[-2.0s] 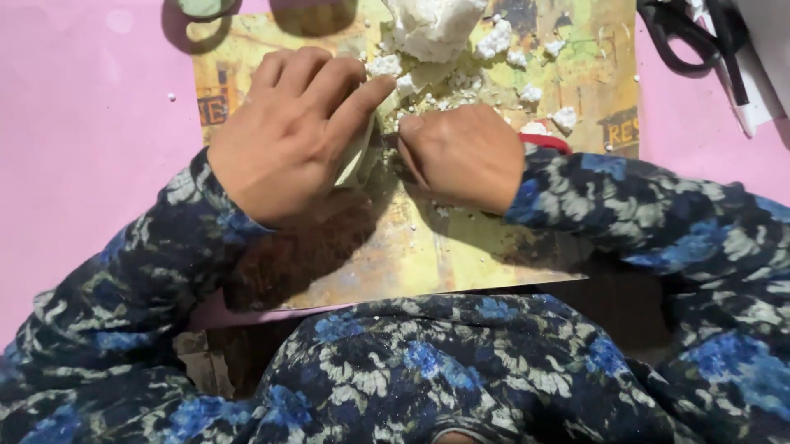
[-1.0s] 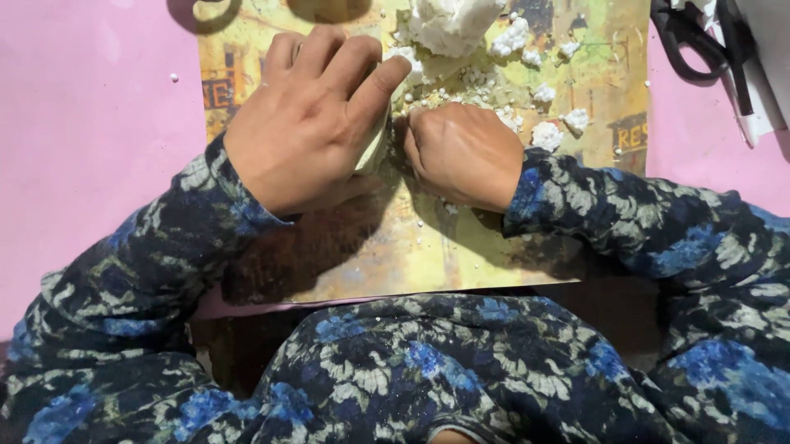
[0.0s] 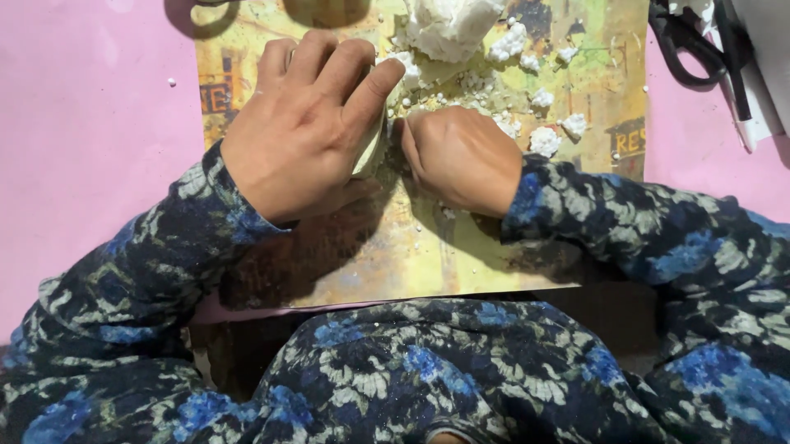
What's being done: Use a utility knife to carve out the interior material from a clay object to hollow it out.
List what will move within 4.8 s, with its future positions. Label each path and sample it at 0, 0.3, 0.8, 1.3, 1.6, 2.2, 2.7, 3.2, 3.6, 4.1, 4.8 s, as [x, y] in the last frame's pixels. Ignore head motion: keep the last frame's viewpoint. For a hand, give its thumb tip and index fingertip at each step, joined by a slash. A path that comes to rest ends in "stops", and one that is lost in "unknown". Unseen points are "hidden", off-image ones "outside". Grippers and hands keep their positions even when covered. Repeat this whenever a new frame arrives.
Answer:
left hand: [368, 128]/[389, 63] [375, 124]/[389, 65] [369, 134]/[397, 60] [368, 131]/[386, 64] [365, 123]/[391, 54] [364, 142]/[388, 55] [365, 170]/[386, 53] [367, 181]/[386, 51] [362, 153]/[383, 52] [363, 159]/[384, 50] [362, 120]/[380, 58]
right hand: [400, 136]/[426, 155] [404, 143]/[428, 163] [398, 138]/[422, 158] [401, 146]/[426, 168] [399, 154]/[424, 170] [392, 137]/[412, 156] [390, 131]/[416, 150] [387, 137]/[407, 156] [382, 149]/[408, 162] [383, 140]/[405, 154] [393, 136]/[418, 151]

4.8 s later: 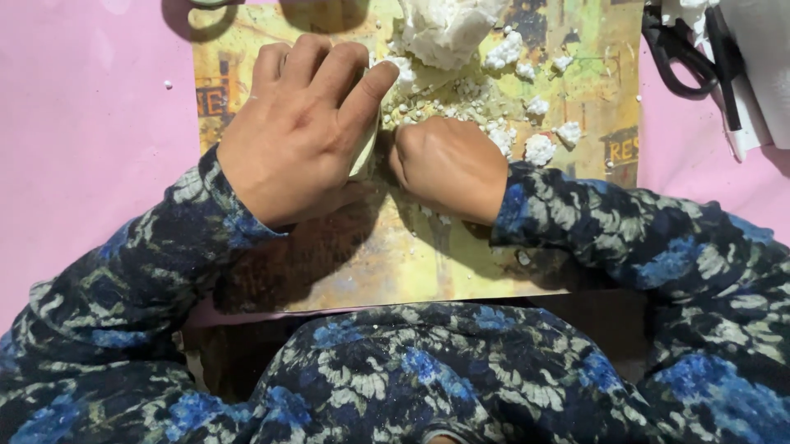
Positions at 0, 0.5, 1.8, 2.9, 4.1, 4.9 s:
pale green hollow clay block: [362, 150] [363, 149] [338, 137] [338, 131] [337, 126] [337, 125]
left hand: [364, 126]/[384, 66] [364, 134]/[382, 65] [342, 185]/[367, 68] [348, 177]/[368, 60] [345, 172]/[361, 46] [343, 172]/[361, 46]
right hand: [393, 142]/[417, 156] [396, 156]/[424, 173] [378, 140]/[408, 165] [372, 156]/[405, 181] [371, 147]/[406, 175] [369, 148]/[408, 179]

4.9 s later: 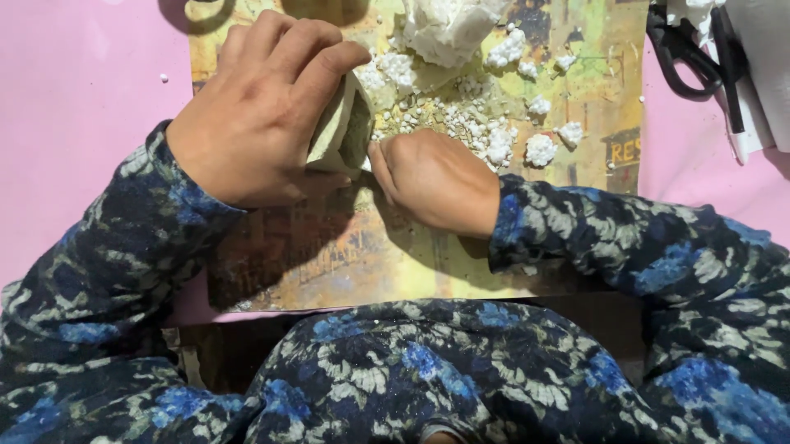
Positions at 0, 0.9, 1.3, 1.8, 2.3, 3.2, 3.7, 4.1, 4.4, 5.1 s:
red utility knife: hidden [385, 133] [357, 167] [369, 175] [390, 162] [497, 232] [498, 210] [498, 192] [369, 137] hidden
left hand: [343, 173]/[363, 48] [328, 170]/[358, 51] [343, 171]/[365, 50] [344, 180]/[367, 55] [343, 181]/[367, 56] [344, 177]/[364, 56] [344, 176]/[364, 58] [345, 181]/[366, 60] [333, 177]/[362, 59] [348, 180]/[374, 72]
right hand: [369, 149]/[408, 182] [400, 159]/[422, 158] [390, 183]/[398, 176] [409, 195]/[414, 183] [423, 180]/[432, 174] [379, 166]/[420, 189] [371, 155]/[406, 174] [386, 193]/[394, 185] [386, 159]/[406, 159] [377, 172]/[408, 188]

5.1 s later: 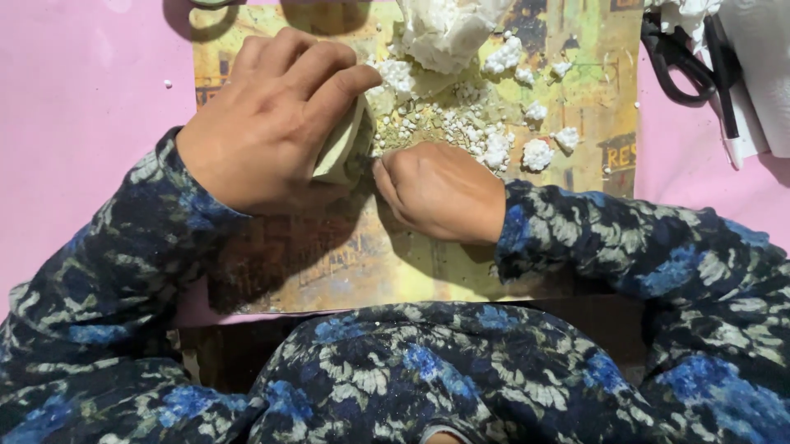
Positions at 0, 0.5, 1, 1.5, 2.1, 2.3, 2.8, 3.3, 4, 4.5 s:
pale green hollow clay block: [342, 141] [341, 138] [341, 137] [340, 137] [340, 135] [331, 134] [321, 128] [359, 204] [314, 138] [333, 164]
red utility knife: hidden hidden hidden hidden hidden [374, 140] [428, 141] [606, 130] [594, 115] [582, 126]
left hand: [348, 180]/[373, 74] [350, 181]/[369, 70] [347, 178]/[369, 69] [344, 178]/[366, 66] [343, 176]/[366, 66] [296, 174]/[356, 64] [313, 195]/[316, 37] [307, 254]/[386, 130] [270, 159]/[318, 73] [255, 129]/[340, 112]
right hand: [377, 173]/[407, 189] [373, 172]/[401, 189] [372, 156]/[404, 179] [371, 156]/[401, 175] [373, 169]/[405, 183] [377, 150]/[420, 170] [439, 150]/[468, 155] [448, 149]/[477, 159] [443, 140]/[463, 130] [431, 144]/[459, 125]

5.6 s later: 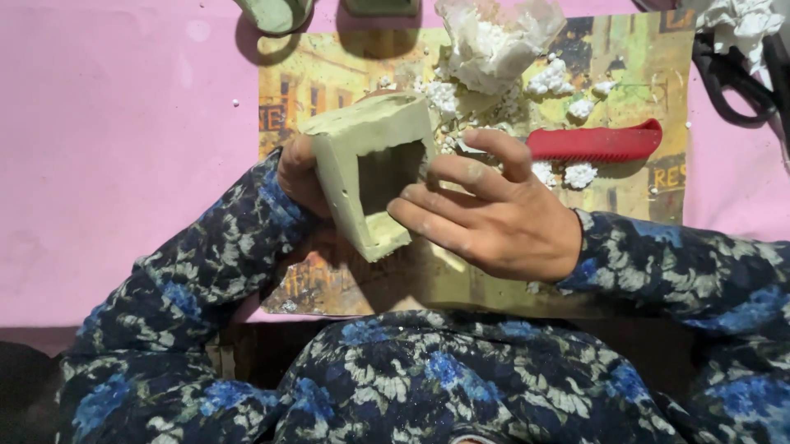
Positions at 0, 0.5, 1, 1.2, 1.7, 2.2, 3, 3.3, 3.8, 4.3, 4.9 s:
pale green hollow clay block: [373, 173] [374, 163] [348, 131] [352, 132] [352, 130] [351, 108] [392, 134] [406, 143] [417, 139] [399, 170] [389, 151]
red utility knife: [571, 144] [571, 144] [555, 147] [558, 143] [514, 130] [472, 117] [635, 134] [658, 119] [648, 123] [634, 126] [582, 141]
left hand: [300, 145]/[403, 96] [361, 143]/[389, 87] [308, 150]/[350, 58] [328, 160]/[355, 61] [335, 136]/[349, 77] [348, 224]/[276, 61] [390, 224]/[366, 56] [383, 203]/[403, 69] [402, 189]/[434, 53] [378, 212]/[415, 89] [406, 206]/[412, 72]
right hand: [426, 212]/[396, 198] [417, 236]/[393, 218] [478, 165]/[504, 120] [493, 167]/[513, 130] [521, 138]/[514, 125] [512, 130]/[502, 113] [469, 134]/[505, 138] [465, 126]/[510, 120] [464, 112]/[507, 114] [458, 134]/[496, 139] [427, 133]/[460, 134]

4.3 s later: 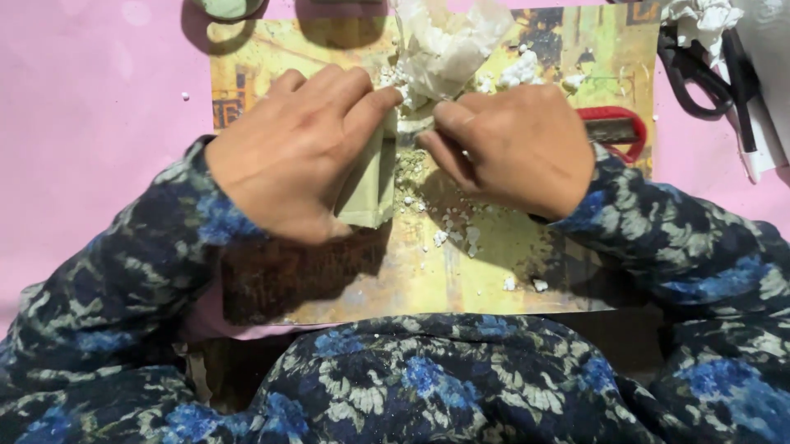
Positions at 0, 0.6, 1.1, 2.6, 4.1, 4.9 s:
pale green hollow clay block: [365, 173] [354, 155] stops
red utility knife: [597, 127] [548, 142] [557, 149] [540, 155] [545, 173] [541, 170]
left hand: [345, 217]/[379, 88] [374, 211]/[375, 71] [378, 217]/[380, 76] stops
right hand: [425, 135]/[464, 139] [394, 133]/[427, 134] [407, 146]/[441, 148] [399, 140]/[432, 146] [409, 173]/[430, 173] [405, 166]/[428, 171]

